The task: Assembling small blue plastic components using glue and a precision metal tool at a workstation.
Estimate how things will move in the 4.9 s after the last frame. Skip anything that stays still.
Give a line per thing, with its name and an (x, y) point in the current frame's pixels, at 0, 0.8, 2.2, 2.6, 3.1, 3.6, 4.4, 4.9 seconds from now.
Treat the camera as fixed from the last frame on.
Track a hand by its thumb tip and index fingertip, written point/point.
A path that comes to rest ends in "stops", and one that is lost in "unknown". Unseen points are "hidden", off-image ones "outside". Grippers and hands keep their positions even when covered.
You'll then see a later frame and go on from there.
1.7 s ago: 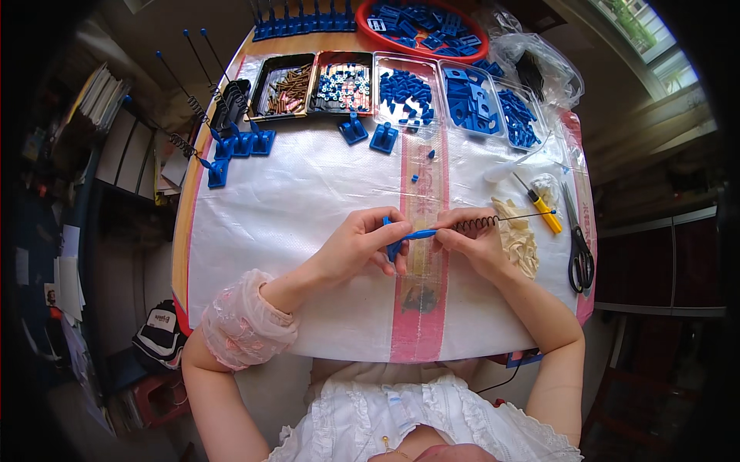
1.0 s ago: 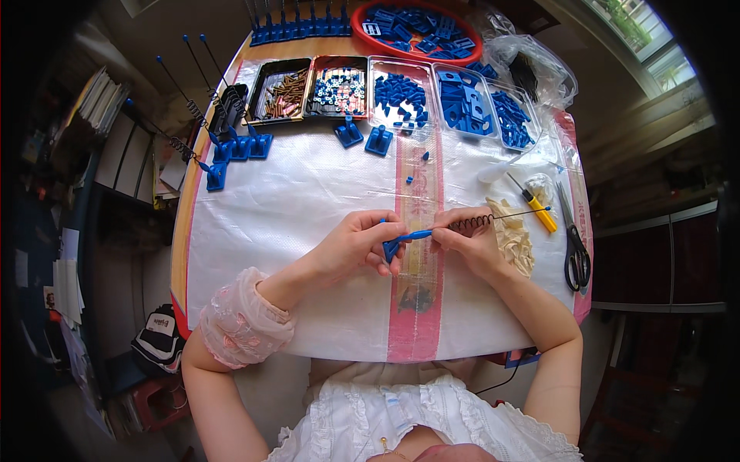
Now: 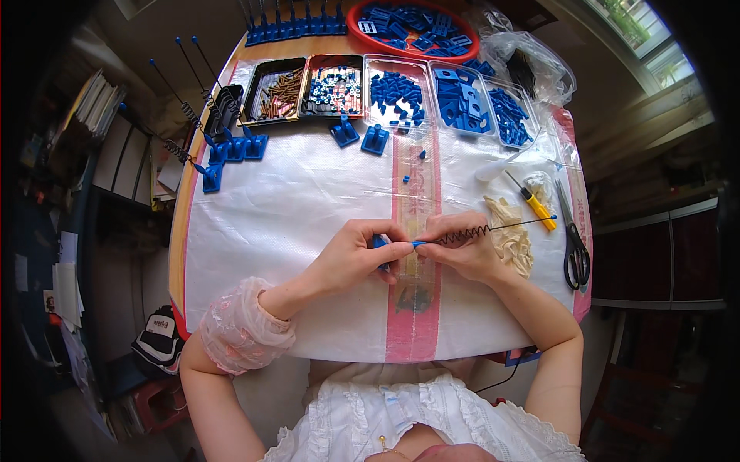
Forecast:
coiled wire antenna with blue base: (456, 237) (453, 246) (458, 237) (456, 236) (458, 236) (459, 246) (454, 234) (432, 197)
left hand: (408, 247)/(409, 252) (408, 254)/(411, 262) (408, 250)/(408, 243) (405, 248)/(405, 241) (405, 248)/(406, 241) (403, 246)/(404, 238) (400, 243)/(405, 230) (379, 216)/(382, 202)
right hand: (420, 250)/(419, 243) (420, 260)/(420, 252) (425, 246)/(424, 242) (424, 244)/(421, 238) (428, 243)/(424, 238) (421, 248)/(418, 239) (418, 243)/(413, 225) (499, 181)/(494, 174)

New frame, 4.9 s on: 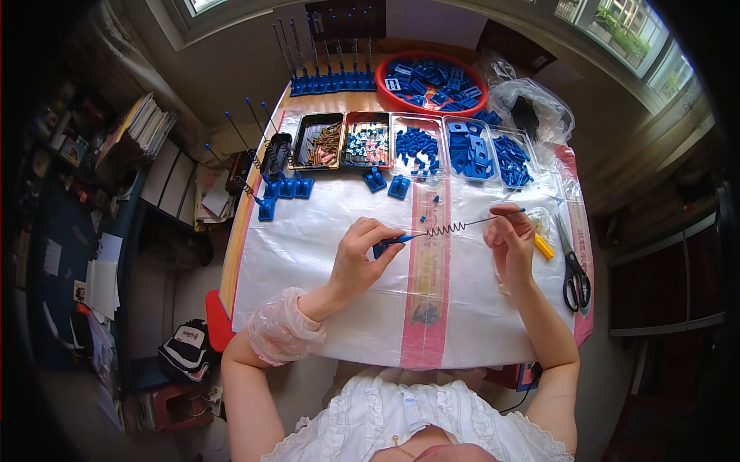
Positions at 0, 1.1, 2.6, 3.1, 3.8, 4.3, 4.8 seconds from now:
coiled wire antenna with blue base: (439, 231) (439, 242) (455, 254) (427, 213) (402, 201) (386, 202) (280, 182)
left hand: (399, 246)/(401, 235) (403, 252)/(400, 246) (415, 278)/(426, 265) (408, 254)/(422, 245) (392, 231)/(409, 231) (394, 230)/(402, 223) (288, 208)/(290, 201)
right hand: (493, 217)/(489, 211) (527, 215)/(529, 222) (495, 231)/(489, 234) (465, 244)/(458, 238) (440, 261)/(434, 260) stops

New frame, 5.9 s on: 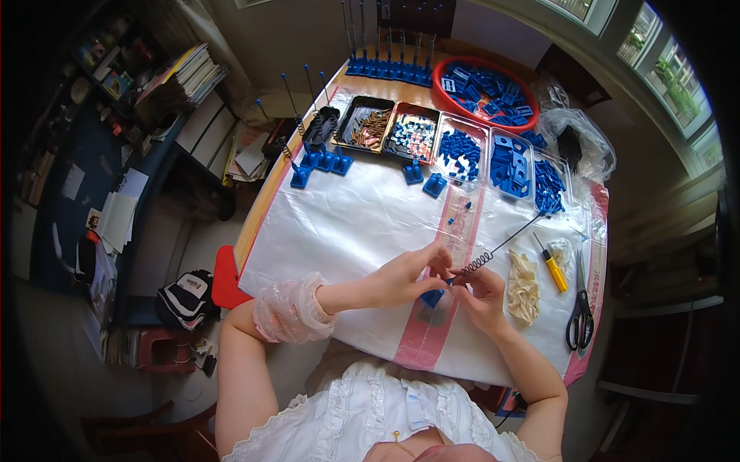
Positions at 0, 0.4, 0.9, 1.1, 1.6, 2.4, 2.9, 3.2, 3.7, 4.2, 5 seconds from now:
coiled wire antenna with blue base: (474, 264) (487, 291) (482, 284) (482, 282) (481, 292) (485, 289) (487, 292) (486, 297) (329, 164) (307, 152) (303, 150)
left hand: (441, 285)/(449, 262) (443, 289)/(448, 277) (442, 285)/(443, 280) (442, 288)/(442, 293) (439, 295)/(438, 306) (441, 289)/(444, 280) (445, 286)/(449, 280) (446, 285)/(451, 275) (344, 191)/(339, 184) (322, 175)/(314, 172) (367, 206)/(364, 204)
right hand: (449, 289)/(451, 273) (452, 289)/(457, 278) (451, 286)/(453, 278) (449, 289)/(452, 282) (447, 301)/(447, 293) (456, 292)/(459, 283) (459, 294)/(463, 287) (459, 290)/(461, 282) (448, 283)/(447, 264) (444, 288)/(440, 276) (440, 290)/(437, 280)

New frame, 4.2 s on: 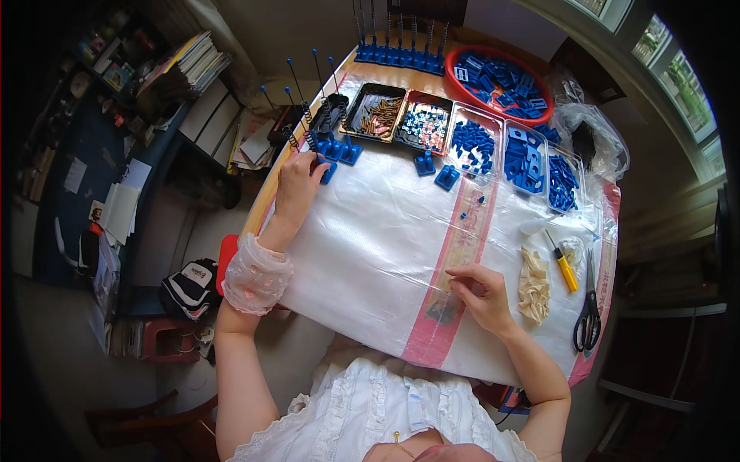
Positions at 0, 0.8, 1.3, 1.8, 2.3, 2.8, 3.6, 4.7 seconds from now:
square blue plastic base: (446, 178) (446, 178) (448, 180) (439, 228) (440, 234) (441, 237) stops
left hand: (327, 165)/(319, 162) (375, 198)/(372, 195) (454, 175)/(447, 162) (440, 223)/(438, 213) (441, 244)/(439, 225) (440, 248)/(442, 230) (437, 250)/(440, 235) (443, 247)/(447, 235)
right hand: (453, 284)/(449, 271) (449, 286)/(446, 276) (448, 286)/(445, 277) (473, 271)/(472, 260) (619, 212)/(617, 208) (591, 154)/(596, 155) (596, 152)/(602, 154) (470, 233)/(473, 229)

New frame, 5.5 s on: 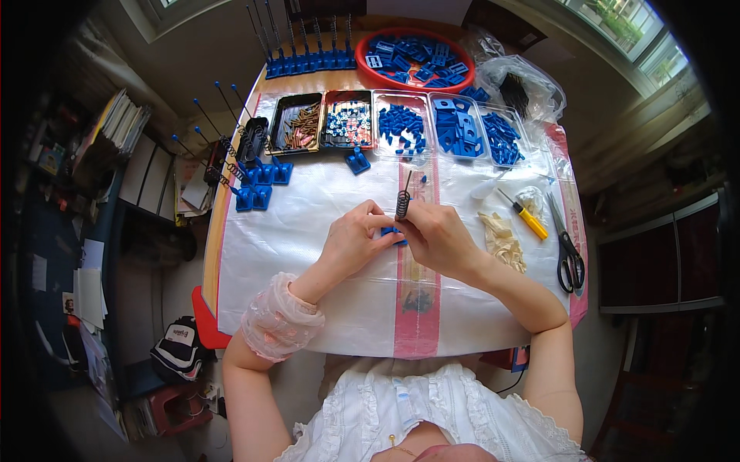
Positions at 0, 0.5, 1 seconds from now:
black coiled wire: (402, 204) (465, 181) (478, 209)
left hand: (399, 238)/(398, 228) (398, 235)/(403, 217) (398, 204)/(401, 196)
right hand: (402, 223)/(407, 220) (448, 215)/(451, 211) (449, 224)/(453, 222)

